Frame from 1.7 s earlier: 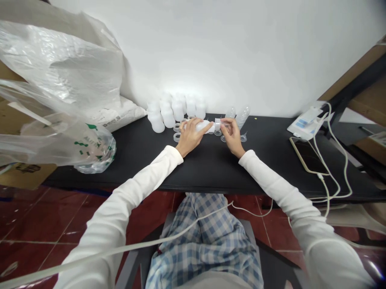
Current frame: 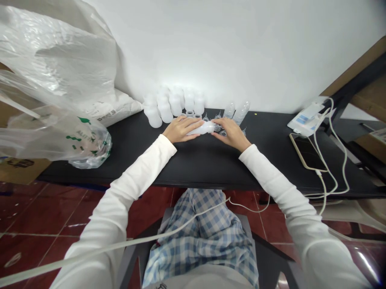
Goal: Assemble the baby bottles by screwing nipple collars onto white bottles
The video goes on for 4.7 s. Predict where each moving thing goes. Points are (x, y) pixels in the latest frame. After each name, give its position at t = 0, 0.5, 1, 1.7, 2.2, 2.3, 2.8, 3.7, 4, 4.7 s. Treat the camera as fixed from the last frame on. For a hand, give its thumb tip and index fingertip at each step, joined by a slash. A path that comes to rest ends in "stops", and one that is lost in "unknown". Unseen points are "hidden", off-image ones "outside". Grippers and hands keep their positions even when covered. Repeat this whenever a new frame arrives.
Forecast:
white baby bottle: (198, 128) (201, 129) (202, 129) (202, 128) (202, 128) (201, 127) (196, 124) (198, 130) (205, 132) (203, 128)
collar with clear nipple: (211, 127) (214, 127) (216, 130) (214, 128) (214, 127) (214, 127) (209, 121) (211, 128) (218, 132) (216, 129)
clear bottle cap: (245, 107) (245, 107) (245, 107) (246, 105) (247, 105) (254, 102) (225, 117) (219, 127) (219, 128) (220, 130)
left hand: (198, 135)/(204, 123) (201, 135)/(206, 124) (201, 134)/(209, 128) (200, 133)/(207, 125) (200, 133)/(206, 123) (200, 132)/(206, 122) (197, 129)/(201, 116) (203, 137)/(204, 124) (207, 139)/(212, 130) (203, 135)/(209, 125)
right hand: (211, 134)/(210, 124) (211, 135)/(211, 122) (211, 139)/(213, 128) (241, 110)/(242, 94) (243, 108)/(249, 95) (250, 104)/(260, 89) (225, 121)/(228, 111) (213, 129)/(215, 125) unknown

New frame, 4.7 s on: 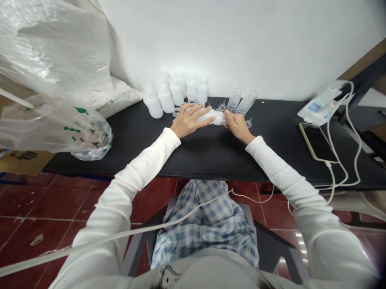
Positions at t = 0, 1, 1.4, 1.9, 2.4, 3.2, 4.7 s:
white baby bottle: (207, 117) (209, 118) (204, 120) (206, 115) (209, 119) (208, 123) (339, 38)
collar with clear nipple: (221, 119) (222, 120) (216, 117) (222, 118) (221, 118) (220, 121) (350, 25)
clear bottle cap: (225, 120) (225, 121) (223, 117) (226, 120) (225, 121) (224, 122) (346, 29)
left hand: (207, 125)/(213, 115) (207, 122)/(214, 119) (208, 127)/(210, 111) (207, 122)/(213, 117) (208, 127)/(213, 117) (211, 132)/(212, 117) (202, 116)/(204, 119)
right hand: (225, 111)/(222, 124) (230, 107)/(218, 121) (216, 123)/(216, 110) (233, 104)/(219, 120) (224, 109)/(221, 120) (217, 119)/(218, 118) (332, 33)/(346, 24)

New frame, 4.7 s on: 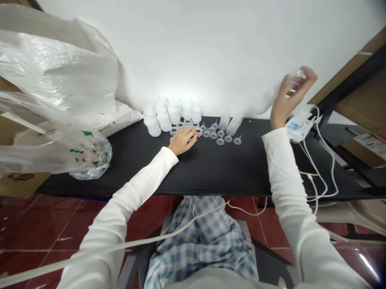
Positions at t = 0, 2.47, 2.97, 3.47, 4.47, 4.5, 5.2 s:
white baby bottle: (292, 87) (248, 117) stops
collar with clear nipple: (296, 80) (252, 108) stops
clear bottle cap: (300, 75) (255, 103) stops
white collar ring: hidden (186, 137) (194, 129) stops
left hand: (197, 135)/(198, 137) (184, 129)/(187, 134) (190, 118)/(195, 125) (192, 120)/(196, 124) (189, 120)/(193, 124) (189, 120)/(193, 124) (192, 120)/(195, 125)

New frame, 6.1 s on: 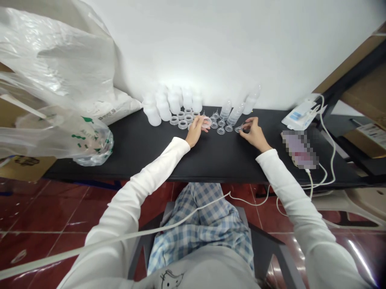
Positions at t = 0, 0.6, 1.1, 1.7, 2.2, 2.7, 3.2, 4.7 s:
clear silicone nipple: (239, 129) (209, 119) (211, 120) (209, 121) stops
left hand: (202, 113)/(206, 118) (202, 115)/(208, 116) (207, 117)/(210, 116) (211, 121)/(208, 118) (210, 122)/(207, 121) (211, 123)/(208, 122) (210, 123)/(207, 122) (209, 120)/(205, 120)
right hand: (236, 131)/(244, 122) (205, 122)/(209, 117) (210, 119)/(207, 117) (208, 121)/(210, 120) (206, 122)/(210, 121) (205, 123)/(211, 122) (205, 123)/(210, 121) (208, 120)/(212, 121)

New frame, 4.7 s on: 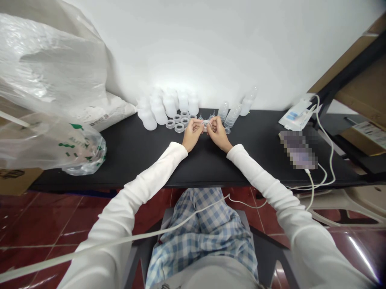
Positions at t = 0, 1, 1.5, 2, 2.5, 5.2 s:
white collar ring: (206, 124) (205, 124) (205, 126) (204, 125) (207, 123) (179, 138)
left hand: (206, 123)/(202, 123) (209, 127)/(202, 124) (206, 126)/(201, 124) (204, 124)/(201, 122) (210, 130)/(207, 119) (188, 147)/(186, 139)
right hand: (205, 124)/(210, 124) (203, 126)/(211, 126) (202, 130)/(210, 126) (206, 124)/(207, 123) (210, 121)/(211, 121) (281, 147)/(301, 147)

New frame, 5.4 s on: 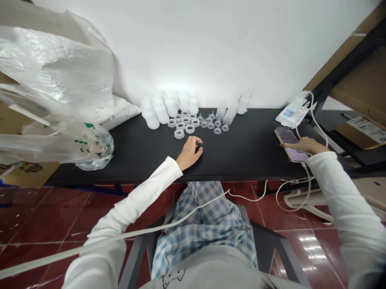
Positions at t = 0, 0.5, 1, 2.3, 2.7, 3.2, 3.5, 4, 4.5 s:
smartphone: (291, 144) (249, 150) (219, 147) (217, 169) (216, 169) stops
white charging cable: (309, 185) (267, 199) (239, 200) (229, 204) stops
left hand: (200, 149)/(201, 144) (232, 144)/(250, 148) (187, 131)/(216, 129) (190, 150)/(216, 149) stops
right hand: (281, 146)/(297, 145) (239, 158)/(256, 141) (238, 146)/(224, 142) (229, 147)/(219, 141) (223, 154)/(217, 143) (223, 149)/(216, 143) (220, 153)/(216, 145) (219, 156)/(215, 146) (221, 150)/(215, 144)

